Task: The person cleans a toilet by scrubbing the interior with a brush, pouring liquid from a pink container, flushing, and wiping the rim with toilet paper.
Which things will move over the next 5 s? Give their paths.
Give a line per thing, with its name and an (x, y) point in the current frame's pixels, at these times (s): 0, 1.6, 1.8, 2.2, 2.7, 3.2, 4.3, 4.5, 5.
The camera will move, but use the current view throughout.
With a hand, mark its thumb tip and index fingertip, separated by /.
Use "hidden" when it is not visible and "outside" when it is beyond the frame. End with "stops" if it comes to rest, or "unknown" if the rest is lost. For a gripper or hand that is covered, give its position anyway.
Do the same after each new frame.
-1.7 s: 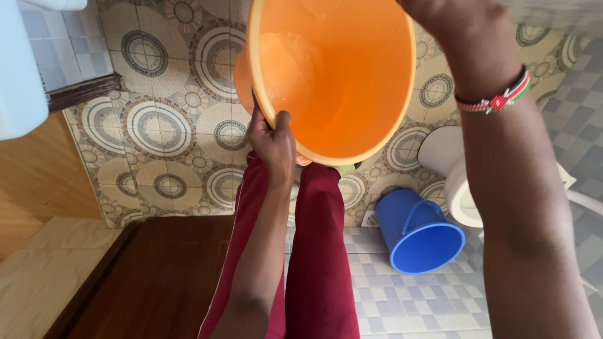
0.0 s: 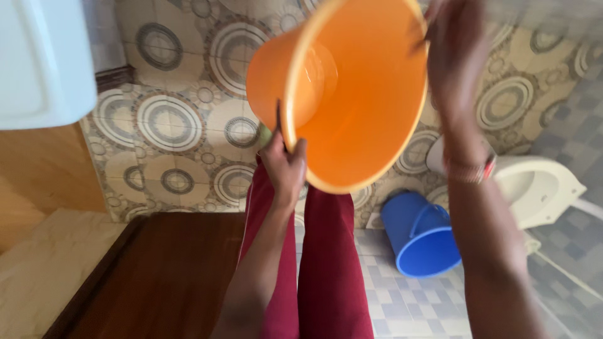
orange plastic bucket: (337, 89) (442, 287) (407, 255) (453, 244) (545, 275) (539, 274) (340, 4) outside (445, 97)
left hand: (303, 139)/(298, 122) (353, 270)/(364, 250) (353, 248)/(359, 227) (418, 249)/(418, 219) (521, 305)/(552, 280) (514, 306)/(525, 299) (297, 74)/(292, 70) (298, 82)/(289, 76) (396, 157)/(415, 129)

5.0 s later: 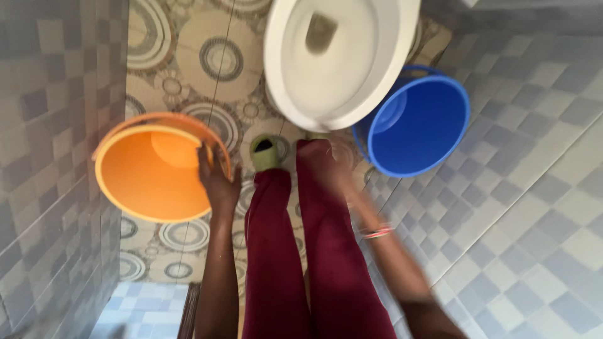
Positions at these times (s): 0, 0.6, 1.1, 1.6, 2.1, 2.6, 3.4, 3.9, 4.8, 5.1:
orange plastic bucket: (162, 167) (161, 193) stops
white toilet brush: hidden outside (518, 33) (333, 67) (317, 118) (310, 114) (450, 53) outside outside outside
left hand: (240, 171)/(215, 152) (390, 141)/(370, 122) (385, 153)/(368, 139) (364, 111)/(345, 98) (346, 128)/(355, 134) (330, 135)/(345, 138) (401, 116)/(404, 112) (359, 133)/(366, 134) unknown
right hand: (319, 159)/(325, 144) outside (547, 85)/(544, 59) (344, 85)/(343, 73) (350, 149)/(348, 143) (344, 146)/(336, 130) (469, 122)/(463, 113) outside unknown

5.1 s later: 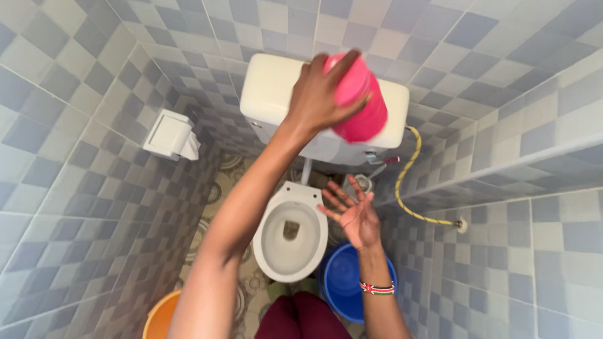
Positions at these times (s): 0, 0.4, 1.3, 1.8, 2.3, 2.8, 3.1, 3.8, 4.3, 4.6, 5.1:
pink plastic jar: (360, 105) (335, 240) (322, 253) (322, 245) (329, 252) (332, 256) (335, 259) (356, 259) (313, 226) (310, 223) (302, 227)
pink jar lid: (347, 78) (306, 229) (301, 238) (303, 231) (298, 234) (305, 240) (304, 241) (301, 239) (273, 232) (266, 237) (269, 236)
left hand: (364, 104)/(356, 53) (311, 254)/(320, 215) (304, 239)/(304, 230) (298, 226)/(310, 221) (289, 228)/(307, 220) (296, 235)/(315, 227) (296, 236)/(315, 228) (289, 235)/(308, 224) (280, 228)/(265, 230) (273, 229)/(259, 232) (274, 229)/(261, 233)
right hand: (372, 194)/(350, 174) (365, 241)/(340, 228) (324, 278)/(343, 253) (321, 269)/(335, 246) (334, 269)/(359, 248) (337, 266)/(357, 245) (342, 268)/(361, 248) (356, 265)/(373, 244) (318, 231)/(333, 220) (308, 230)/(324, 217) (298, 242)/(307, 225)

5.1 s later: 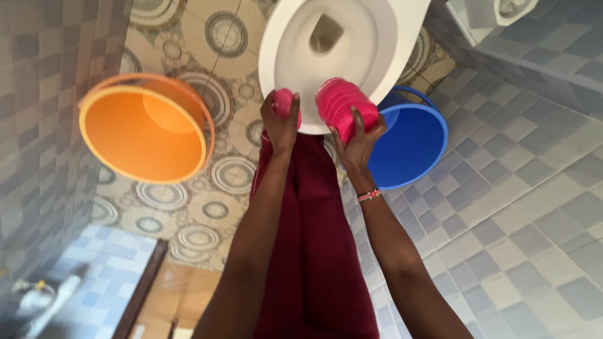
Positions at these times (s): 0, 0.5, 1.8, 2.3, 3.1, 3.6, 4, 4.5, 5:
white toilet brush: (516, 6) (516, 6) (516, 6) (516, 6) (533, 6) (497, 89) (331, 109) (330, 83) (345, 71)
pink plastic jar: (347, 108) (348, 116) (447, 185) hidden hidden hidden hidden hidden hidden
pink jar lid: (285, 105) (282, 113) (380, 156) hidden hidden hidden hidden hidden hidden
left hand: (298, 99)/(272, 94) (289, 97)/(272, 92) (447, 299)/(446, 193) unknown
right hand: (332, 129)/(358, 109) (336, 128)/(367, 107) (451, 209)/(446, 153) outside outside (528, 140)/(518, 131) (344, 151)/(342, 142) (338, 91)/(336, 95) (335, 110)/(330, 115)

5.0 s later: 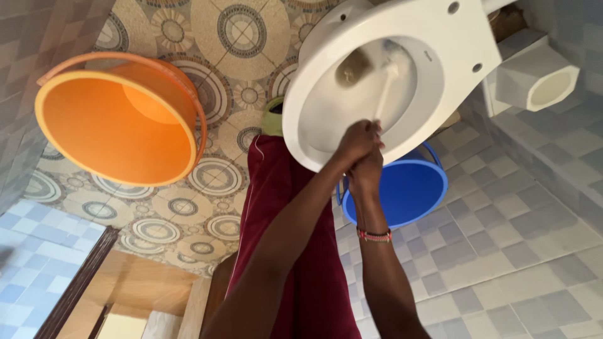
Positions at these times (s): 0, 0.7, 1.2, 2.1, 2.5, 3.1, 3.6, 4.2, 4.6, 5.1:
white toilet brush: (383, 102) (383, 124) (338, 134) (369, 88) (353, 130) (332, 147) (328, 130) (338, 135) (372, 149) (399, 96)
left hand: (374, 126)/(379, 131) (378, 136)/(371, 142) (349, 163)/(350, 154) (351, 123)/(343, 113) (361, 174)/(384, 150) (363, 181)/(363, 180) (361, 181)/(360, 175) (378, 172)/(373, 159) (375, 162)/(370, 156) (354, 104)/(388, 104)
right hand: (362, 145)/(354, 147) (367, 156)/(353, 153) (348, 182)/(350, 173) (366, 104)/(370, 108) (363, 172)/(362, 170) (355, 185)/(353, 194) (356, 192)/(357, 200) (372, 174)/(374, 182) (392, 197)/(381, 179) (332, 104)/(337, 118)

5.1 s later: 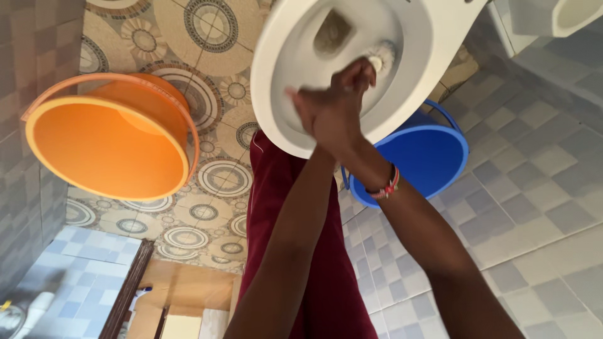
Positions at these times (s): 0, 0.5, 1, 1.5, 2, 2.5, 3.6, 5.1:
white toilet brush: (363, 73) (358, 96) (336, 113) (330, 74) (365, 93) (343, 78) (342, 85) (325, 92)
left hand: (321, 92)/(362, 82) (332, 121)/(351, 100) (359, 140)/(353, 141) (332, 110)/(339, 97) (361, 118)/(370, 122) (349, 88)/(356, 96) (346, 89)/(352, 88) (330, 126)/(330, 118)
right hand: (298, 96)/(309, 109) (329, 117)/(333, 128) (348, 153)/(341, 168) (330, 105)/(342, 102) (359, 133)/(355, 140) (345, 110)/(339, 118) (347, 103)/(339, 108) (331, 134)/(322, 143)

